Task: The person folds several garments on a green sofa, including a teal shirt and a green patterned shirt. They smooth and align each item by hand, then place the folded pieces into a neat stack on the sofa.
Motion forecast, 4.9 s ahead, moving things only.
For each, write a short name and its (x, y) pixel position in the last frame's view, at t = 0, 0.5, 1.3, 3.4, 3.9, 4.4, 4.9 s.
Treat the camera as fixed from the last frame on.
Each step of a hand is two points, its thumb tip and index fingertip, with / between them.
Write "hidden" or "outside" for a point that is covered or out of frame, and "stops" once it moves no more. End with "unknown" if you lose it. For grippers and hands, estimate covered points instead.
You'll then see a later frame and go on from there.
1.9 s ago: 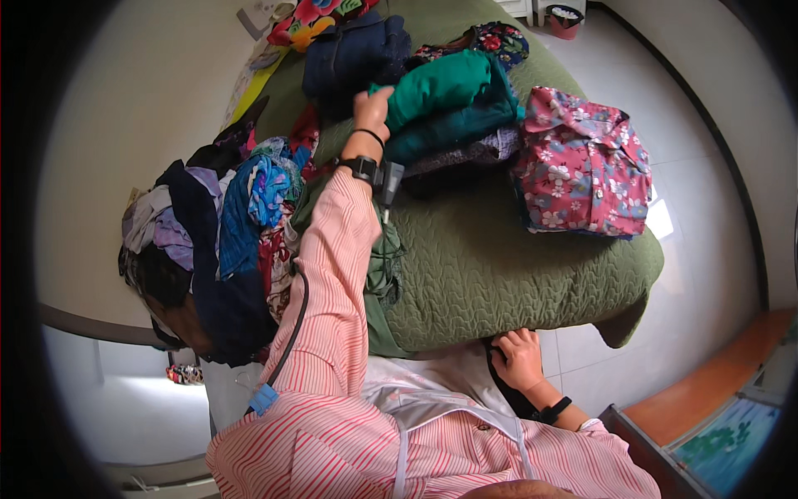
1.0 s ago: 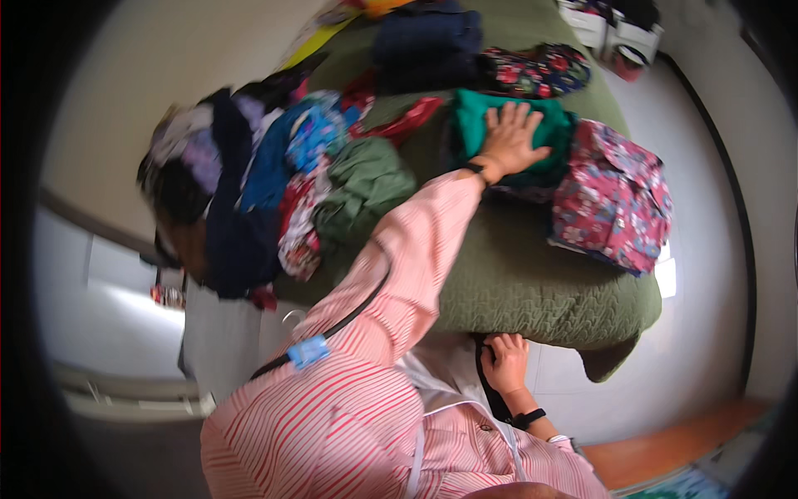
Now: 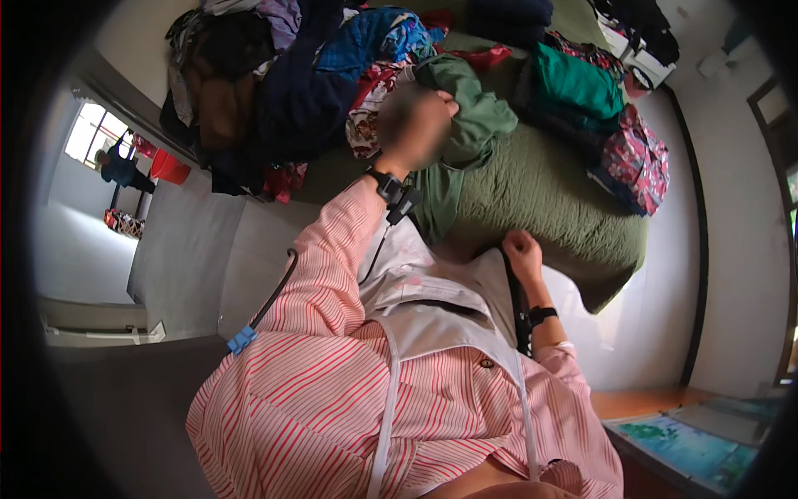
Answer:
green patterned shirt: (464, 125) (399, 151) (516, 142) (512, 197) (490, 212) (476, 203) (464, 205)
left hand: (446, 109)/(449, 102) (340, 136)/(359, 128) (477, 78)/(454, 61) outside (412, 99)/(413, 74) (393, 248)/(406, 219) (460, 265)/(465, 254)
right hand: (507, 240)/(510, 235) (444, 191)/(455, 163) (661, 57)/(659, 39) unknown

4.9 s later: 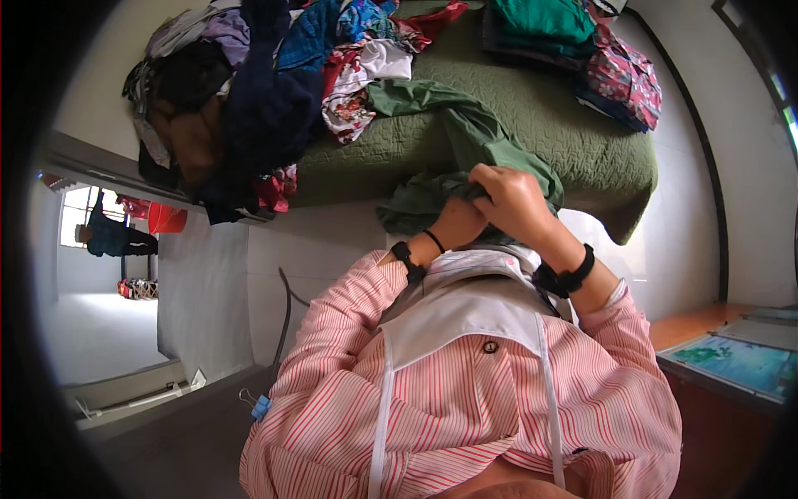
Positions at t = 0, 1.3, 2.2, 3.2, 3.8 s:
green patterned shirt: (468, 162) (457, 186) (407, 195) (421, 188) (432, 189)
left hand: (480, 223)/(481, 212) (399, 126)/(412, 112) (422, 93)/(435, 76) (430, 72)/(444, 56) (466, 87)/(490, 70)
right hand: (480, 198)/(477, 179) (393, 264)/(383, 248) (446, 338)/(423, 332) (456, 146)/(448, 128) (461, 170)/(450, 156)

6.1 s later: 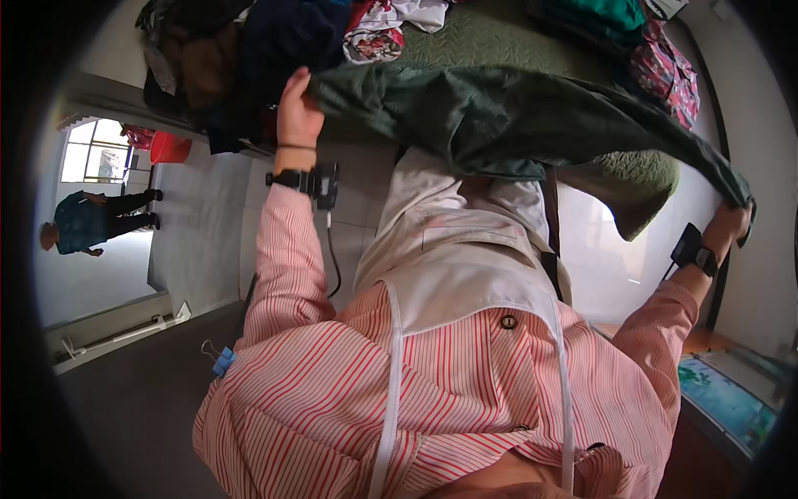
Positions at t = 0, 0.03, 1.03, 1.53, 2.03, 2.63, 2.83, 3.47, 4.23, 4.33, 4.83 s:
green patterned shirt: (499, 119) (501, 122) (459, 174) (482, 152) (450, 99) (454, 148) (457, 166) (436, 155) (419, 135) (427, 139) (468, 141)
left hand: (305, 77)/(304, 67) (308, 90)/(306, 81) (384, 184)/(384, 177) (427, 144)/(438, 142) (416, 69)/(425, 54) (437, 83)/(447, 70) (436, 72)/(446, 60) (451, 73)/(463, 62) (472, 90)/(486, 79) (481, 91)/(494, 81) (464, 95)/(480, 85)
right hand: (742, 196)/(742, 193) (737, 206)/(739, 204) (472, 193)/(474, 181) (492, 106)/(485, 96) (401, 176)/(387, 146) (368, 293)/(355, 272) (376, 353)/(350, 340) (442, 113)/(435, 86) (451, 177)/(453, 164) (454, 200)/(448, 186) (534, 76)/(529, 58)

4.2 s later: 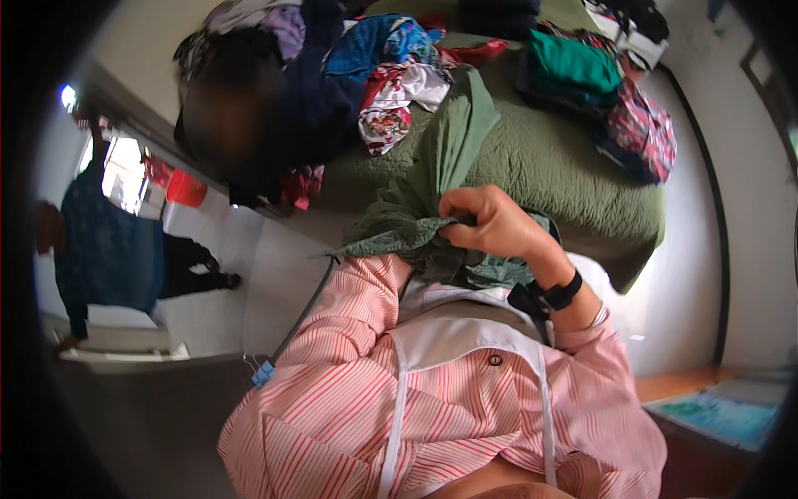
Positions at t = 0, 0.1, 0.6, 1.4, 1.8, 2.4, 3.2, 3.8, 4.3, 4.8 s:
green patterned shirt: (424, 206) (431, 209) (465, 211) (485, 152) (479, 174) (492, 175) (514, 161) (453, 150) (404, 169) (410, 113)
left hand: (470, 166)/(481, 156) (477, 167)/(489, 157) (463, 171)/(476, 161) (235, 115)/(238, 110) (290, 190)/(291, 185) (318, 137)/(320, 134) (535, 249)/(545, 231) (377, 178)/(383, 163) (301, 165)/(313, 166) (173, 123)/(196, 103)
right hand: (450, 240)/(451, 229) (452, 259)/(447, 247) (517, 153)/(513, 137) (572, 47)/(575, 45) (606, 233)/(606, 231) (566, 244)/(566, 240) (589, 245)/(587, 243) (543, 171)/(545, 159) (496, 130)/(476, 112) (669, 37)/(672, 20)

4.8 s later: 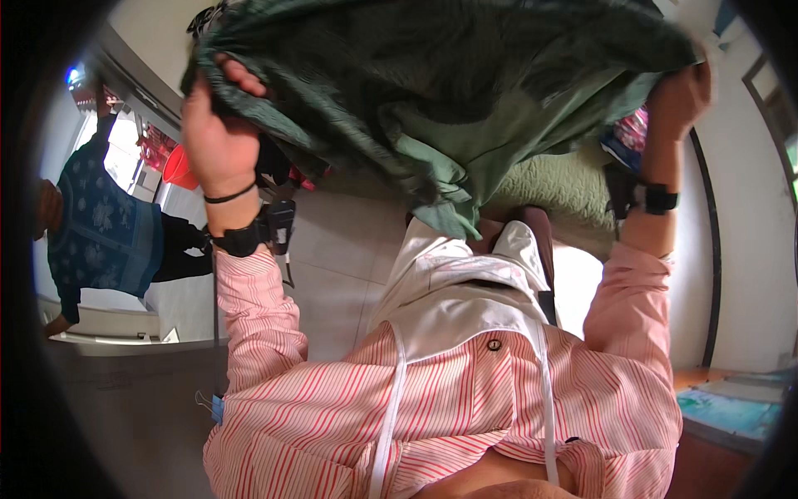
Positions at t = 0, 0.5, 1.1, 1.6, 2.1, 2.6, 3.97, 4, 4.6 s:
green patterned shirt: (455, 87) (529, 149) (502, 180) (517, 193) (550, 165) (520, 197) (529, 203) (531, 202) (536, 207)
left hand: (195, 79)/(224, 61) (271, 80)/(293, 67) (423, 164)/(422, 159) (448, 176)/(451, 160) (503, 117)/(509, 133) (513, 133)/(514, 130) (533, 168)/(539, 157) (541, 170)/(544, 157) (560, 149)/(557, 154)

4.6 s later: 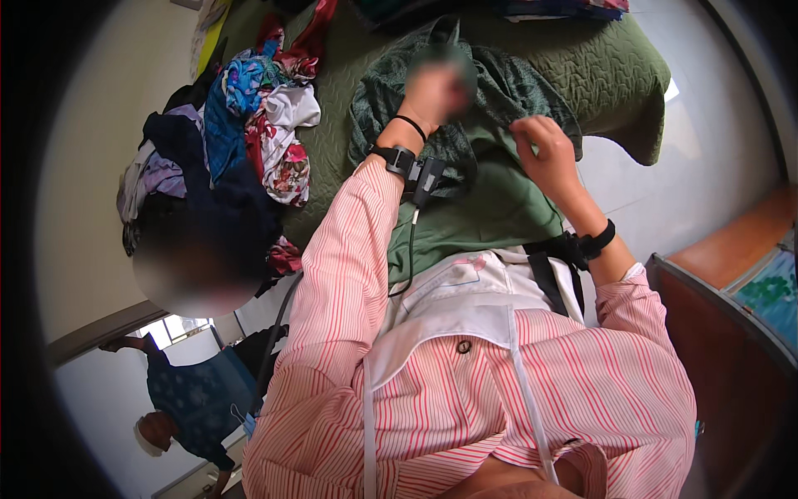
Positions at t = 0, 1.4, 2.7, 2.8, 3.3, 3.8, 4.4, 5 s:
green patterned shirt: (474, 162) (452, 173) (398, 218) (404, 224) (446, 252) (457, 250) (461, 244) (464, 242)
left hand: (456, 67)/(459, 73) (392, 143)/(404, 133) (333, 184)/(331, 177) (360, 195)/(360, 189) (406, 207)/(399, 201) (420, 205)/(415, 203) (435, 212)/(433, 206) (430, 207)/(426, 200)
right hand: (519, 137)/(516, 127) (485, 90)/(483, 82) (428, 159)/(422, 153) (424, 169)/(418, 163) (433, 190)/(425, 186) (441, 190)/(436, 185) (447, 195)/(442, 189) (450, 190)/(445, 177)

